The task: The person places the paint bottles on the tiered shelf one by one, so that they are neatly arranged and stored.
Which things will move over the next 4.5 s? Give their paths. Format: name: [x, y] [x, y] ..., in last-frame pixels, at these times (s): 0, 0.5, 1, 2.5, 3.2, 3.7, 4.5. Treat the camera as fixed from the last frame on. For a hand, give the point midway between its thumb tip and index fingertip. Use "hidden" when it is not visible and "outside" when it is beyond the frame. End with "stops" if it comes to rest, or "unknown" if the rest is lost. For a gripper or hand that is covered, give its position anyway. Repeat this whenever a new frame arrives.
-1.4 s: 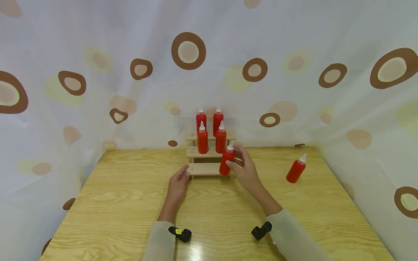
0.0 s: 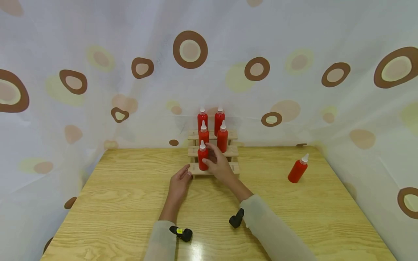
red paint bottle with white nozzle: [298, 170] [298, 170] [298, 170] [294, 171] [265, 164] [238, 160] [222, 158]
right hand: [209, 150] [227, 154] [269, 158] [301, 162] [272, 155] [245, 150] [227, 149]

